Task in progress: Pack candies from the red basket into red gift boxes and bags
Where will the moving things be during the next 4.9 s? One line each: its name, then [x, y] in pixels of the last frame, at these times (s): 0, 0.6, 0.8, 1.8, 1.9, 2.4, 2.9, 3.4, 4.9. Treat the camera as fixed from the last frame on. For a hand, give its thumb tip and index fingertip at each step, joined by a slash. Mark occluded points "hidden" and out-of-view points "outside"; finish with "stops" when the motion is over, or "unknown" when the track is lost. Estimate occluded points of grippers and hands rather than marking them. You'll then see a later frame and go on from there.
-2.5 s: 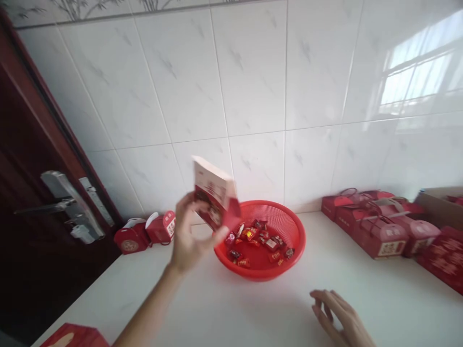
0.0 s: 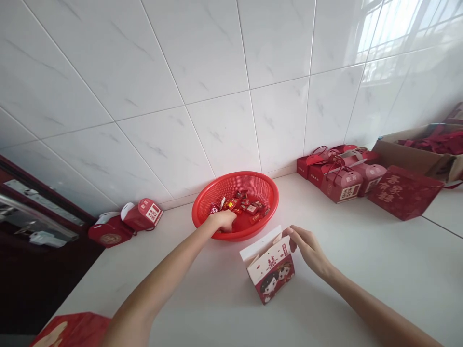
square red and white candy packet: [252, 208] [252, 208] [252, 208] [252, 208] [252, 208] [252, 198] [252, 188] [264, 174] [263, 176]
left hand: [226, 235]/[230, 232] [229, 237]/[227, 233] [240, 232]/[241, 230] [236, 197]/[241, 197] [232, 202]/[240, 199] [247, 204]/[244, 206] [252, 184]/[253, 192] [248, 190]/[250, 193] [230, 201]/[223, 202]
right hand: [287, 227]/[285, 243] [284, 231]/[287, 248] [283, 234]/[287, 249] [285, 237]/[286, 250] [285, 237]/[286, 249] [284, 235]/[286, 248] [280, 199]/[277, 202] [263, 174]/[264, 177] [260, 177]/[261, 178]

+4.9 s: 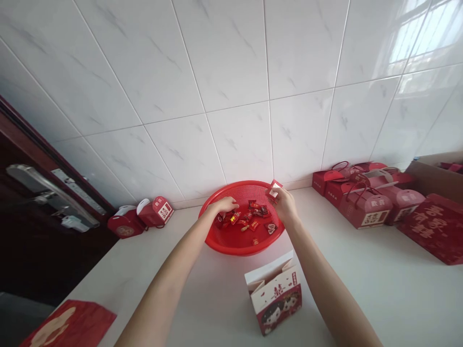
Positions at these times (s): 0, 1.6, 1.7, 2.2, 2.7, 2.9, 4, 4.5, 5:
square red and white candy packet: [275, 189] [295, 193] [297, 192] [299, 193] [288, 196] [279, 199] [271, 195] [276, 194] [275, 193]
left hand: [239, 209]/[232, 209] [240, 220]/[239, 223] [240, 221]/[239, 223] [252, 216]/[250, 217] [256, 225]/[252, 224] [249, 222]/[244, 224] [255, 207]/[252, 213] [264, 205]/[263, 202] [262, 207]/[261, 209]
right hand: [272, 189]/[273, 190] [295, 187]/[299, 190] [295, 187]/[299, 190] [299, 189]/[300, 188] [287, 192]/[287, 192] [277, 197]/[277, 197] [269, 192]/[272, 194] [274, 190]/[277, 192] [274, 190]/[276, 191]

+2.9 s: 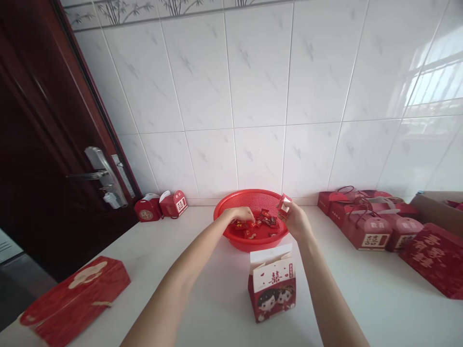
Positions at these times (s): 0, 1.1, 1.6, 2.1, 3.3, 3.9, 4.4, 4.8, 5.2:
square red and white candy packet: [285, 204] [278, 202] [283, 201] [282, 201] [283, 201] [282, 200] [286, 198] [287, 193] [288, 199]
handful of red wrapped candies: hidden hidden hidden hidden hidden hidden [269, 204] [254, 196] [264, 216]
left hand: [255, 225]/[250, 226] [262, 214]/[258, 218] [270, 214]/[269, 212] [268, 215]/[266, 218] unknown
right hand: [283, 202]/[283, 203] [277, 198]/[279, 201] [281, 198]/[283, 200] [281, 198]/[283, 199] [281, 201]/[284, 201] [281, 200]/[282, 201] [284, 195]/[285, 197] [285, 190]/[283, 192] [275, 193]/[283, 207]

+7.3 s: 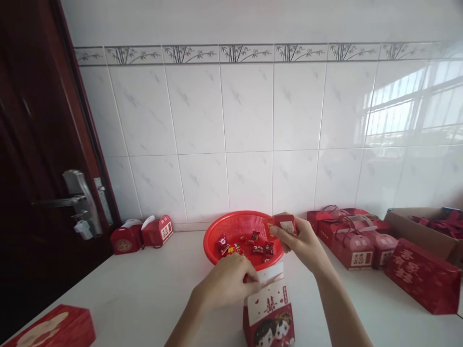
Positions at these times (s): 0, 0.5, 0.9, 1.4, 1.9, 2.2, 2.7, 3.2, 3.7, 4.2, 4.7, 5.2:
red and white gift box with cartoon couple: [268, 312] [258, 299] [258, 290] [259, 292] [263, 300] [266, 302] [264, 297] [263, 297] [262, 297] [262, 290] stops
square red and white candy packet: [285, 226] [275, 246] [272, 250] [261, 261] [262, 263] [267, 265] [267, 247] [262, 262] hidden hidden hidden hidden
handful of red wrapped candies: [242, 253] [240, 258] [239, 261] [239, 263] [236, 262] [241, 265] [242, 265] [241, 265] [240, 265] [246, 255] [253, 246] [256, 246]
left hand: [261, 286]/[258, 301] [253, 271]/[244, 287] [252, 281]/[249, 274] [251, 285]/[249, 271] [253, 276]/[253, 270] [251, 281]/[255, 267] [252, 279]/[254, 273] [257, 279]/[255, 275] [249, 279]/[253, 270] [250, 247]/[260, 257] [265, 245]/[268, 237] [251, 235]/[260, 232]
right hand: [269, 226]/[274, 233] [260, 253]/[259, 254] [262, 250]/[258, 251] [256, 263]/[253, 269] [258, 267]/[259, 275] [265, 268]/[271, 274] [263, 245]/[269, 244] [261, 268]/[254, 268] [265, 261]/[261, 260] [272, 259]/[268, 256] [257, 261]/[263, 260] [265, 249]/[268, 251]

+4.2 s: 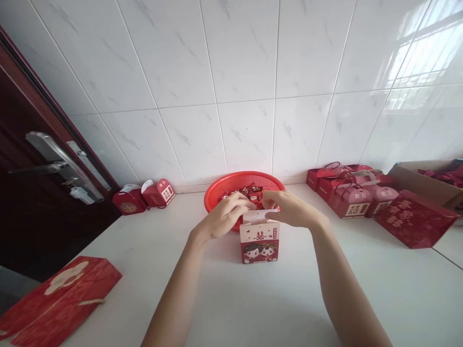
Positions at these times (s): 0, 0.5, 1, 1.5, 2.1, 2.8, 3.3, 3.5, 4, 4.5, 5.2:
red and white gift box with cartoon couple: [260, 239] [260, 240] [260, 239] [260, 241] [260, 240] [262, 242] [261, 242] [260, 243] [262, 245] [260, 254] [261, 252]
handful of red wrapped candies: [244, 212] [250, 203] [254, 203] [254, 212] hidden hidden hidden hidden hidden hidden hidden
left hand: [247, 204]/[257, 212] [263, 201]/[266, 194] [248, 193]/[257, 190] [253, 222]/[254, 218] [253, 228]/[254, 218] [252, 210]/[262, 202] [255, 221]/[261, 210] [252, 220]/[255, 219] [247, 217]/[252, 213] [236, 206]/[240, 208] [233, 220]/[237, 206]
right hand: [270, 214]/[266, 211] [255, 216]/[261, 215] [263, 205]/[266, 207] [265, 211]/[264, 213] [266, 213]/[264, 210] [266, 225]/[260, 220] [267, 225]/[261, 220] [267, 225]/[260, 220] [268, 237]/[257, 218] [269, 243]/[268, 239] [274, 234]/[262, 212]

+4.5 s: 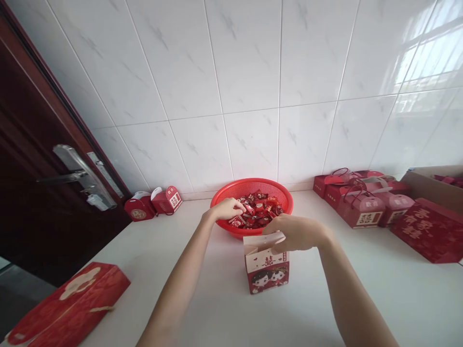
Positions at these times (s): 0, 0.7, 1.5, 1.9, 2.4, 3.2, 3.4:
red and white gift box with cartoon couple: [266, 265] [268, 263] [267, 262] [267, 262] [267, 240] stops
left hand: [242, 213]/[246, 215] [239, 228]/[242, 214] [249, 196]/[246, 196] [249, 202]/[249, 201] [257, 220]/[260, 209] [251, 219]/[251, 214] [249, 213]/[252, 203]
right hand: [275, 253]/[274, 249] [280, 244]/[268, 220] [283, 227]/[276, 215] [277, 233]/[282, 234] [278, 205]/[285, 215] [271, 211]/[278, 218] [273, 209]/[279, 216]

